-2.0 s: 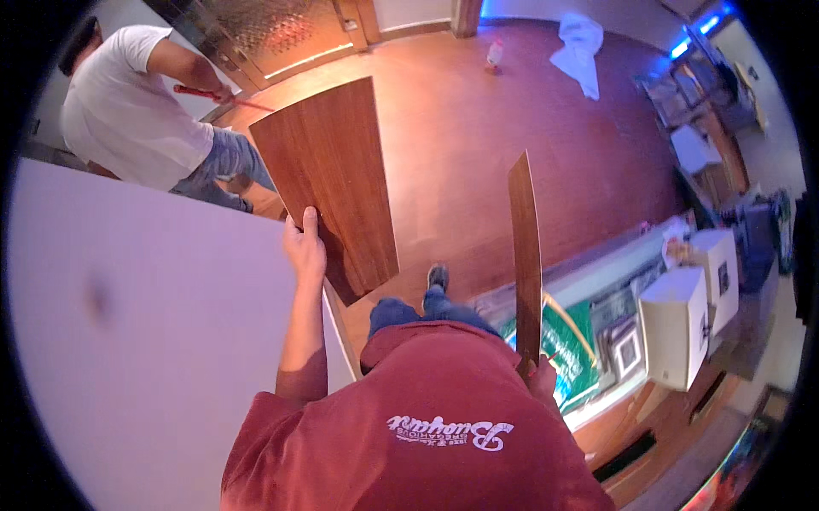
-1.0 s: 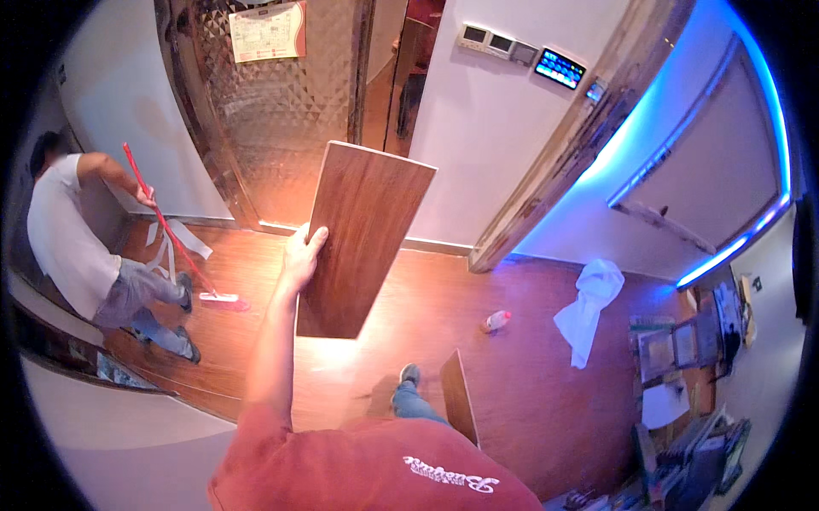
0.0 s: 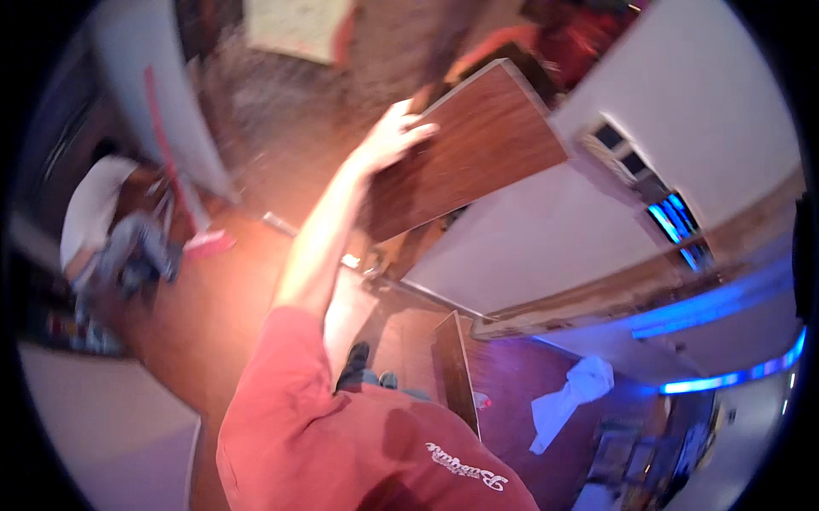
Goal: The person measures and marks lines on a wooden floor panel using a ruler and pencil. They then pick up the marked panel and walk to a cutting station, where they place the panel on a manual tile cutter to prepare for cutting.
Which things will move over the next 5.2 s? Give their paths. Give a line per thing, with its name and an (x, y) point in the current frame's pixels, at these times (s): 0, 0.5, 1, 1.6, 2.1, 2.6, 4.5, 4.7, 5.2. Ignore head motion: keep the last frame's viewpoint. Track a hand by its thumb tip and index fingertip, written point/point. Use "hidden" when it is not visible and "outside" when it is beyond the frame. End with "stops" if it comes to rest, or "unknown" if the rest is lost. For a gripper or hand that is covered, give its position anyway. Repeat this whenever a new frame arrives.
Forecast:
short wooden floor panel: (458, 151) (344, 240) (202, 437) (256, 126) (203, 176) (274, 62) (482, 83) (480, 102) (478, 132)
long wooden floor panel: (453, 370) (451, 375) (429, 352) (370, 269) (354, 161) (395, 108) (582, 105) (561, 120) (550, 148)
red pencil: hidden hidden hidden (439, 312) (393, 210) (408, 152) (582, 107) (574, 128) (561, 160)
patterned glass door: (307, 115) (284, 91) (146, 215) (146, 215) (146, 215) (146, 215) hidden hidden hidden
left hand: (438, 130)/(430, 115) (265, 231)/(269, 228) (199, 479)/(189, 456) (227, 157)/(220, 159) (190, 174)/(181, 194) (254, 59)/(245, 66) (481, 76)/(473, 79) (479, 97)/(471, 97) (472, 125)/(465, 125)
right hand: (490, 440)/(497, 441) (498, 451)/(505, 449) (491, 409)/(493, 405) (428, 331)/(431, 325) (378, 225)/(384, 222) (396, 151)/(401, 154) (579, 106)/(580, 110) (570, 126)/(571, 130) (558, 156)/(559, 162)

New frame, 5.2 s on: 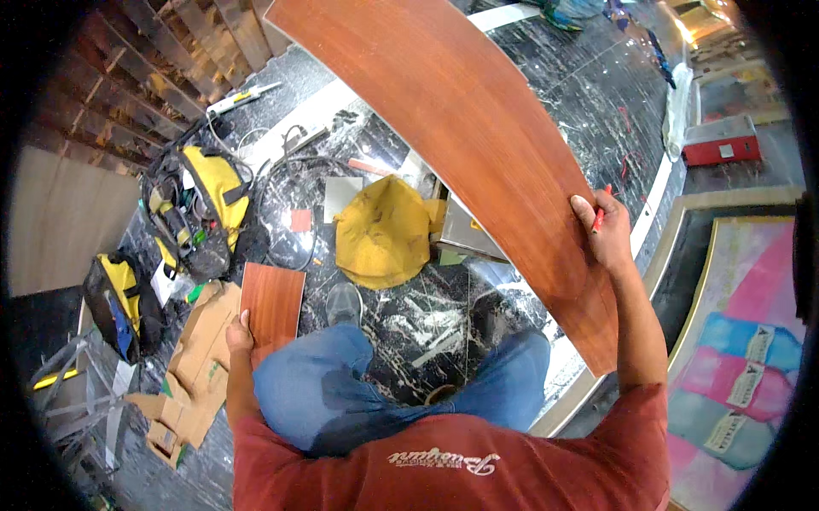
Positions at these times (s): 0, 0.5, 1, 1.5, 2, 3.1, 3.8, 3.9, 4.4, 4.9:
short wooden floor panel: (271, 309) (287, 293) stops
long wooden floor panel: (473, 141) (509, 91) (525, 127) (513, 143) (511, 140) (523, 139) (521, 136) stops
red pencil: (600, 212) (624, 158) (592, 136) (594, 155) (596, 177) hidden hidden hidden hidden hidden
left hand: (244, 310)/(240, 318) (271, 188)/(262, 183) (449, 100)/(441, 97) (447, 121)/(442, 122) (445, 128)/(435, 127) (450, 132)/(442, 127) stops
right hand: (573, 198)/(588, 211) (606, 144)/(611, 159) (576, 128)/(584, 142) (529, 129)/(531, 134) (591, 162)/(590, 164) (562, 179)/(563, 183) stops

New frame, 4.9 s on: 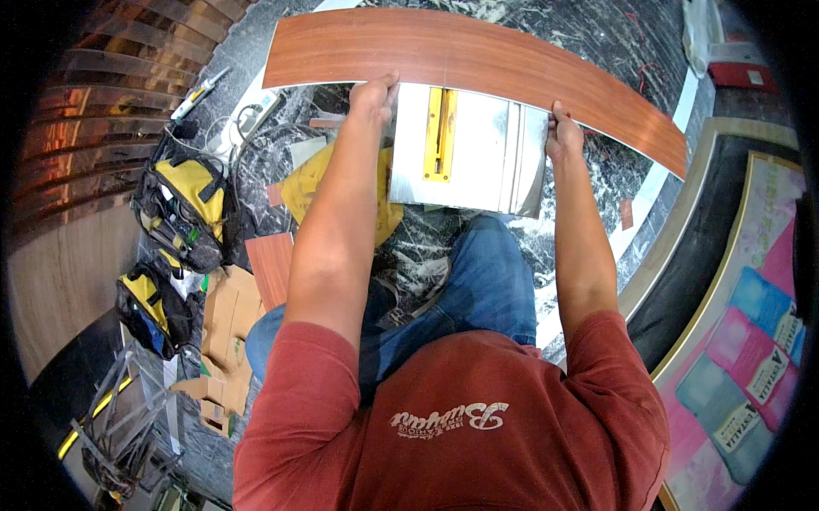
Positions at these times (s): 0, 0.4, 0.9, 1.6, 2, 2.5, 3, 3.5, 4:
long wooden floor panel: (481, 54) (481, 54) (483, 58) (489, 75) (491, 83) (489, 92) (492, 105) (489, 115) (488, 124)
left hand: (397, 70)/(388, 66) (397, 71)/(388, 67) (397, 77)/(387, 73) (394, 91)/(384, 87) (392, 98)/(382, 93) (392, 109)/(379, 101) (392, 122)/(378, 113) (389, 131)/(377, 124) (388, 142)/(376, 132)
right hand: (555, 102)/(556, 107) (556, 104)/(558, 107) (556, 108)/(556, 112) (554, 119)/(554, 121) (551, 124)/(553, 127) (552, 134)/(552, 138) (550, 145)/(551, 150) (548, 153)/(549, 162) (549, 164)/(550, 171)

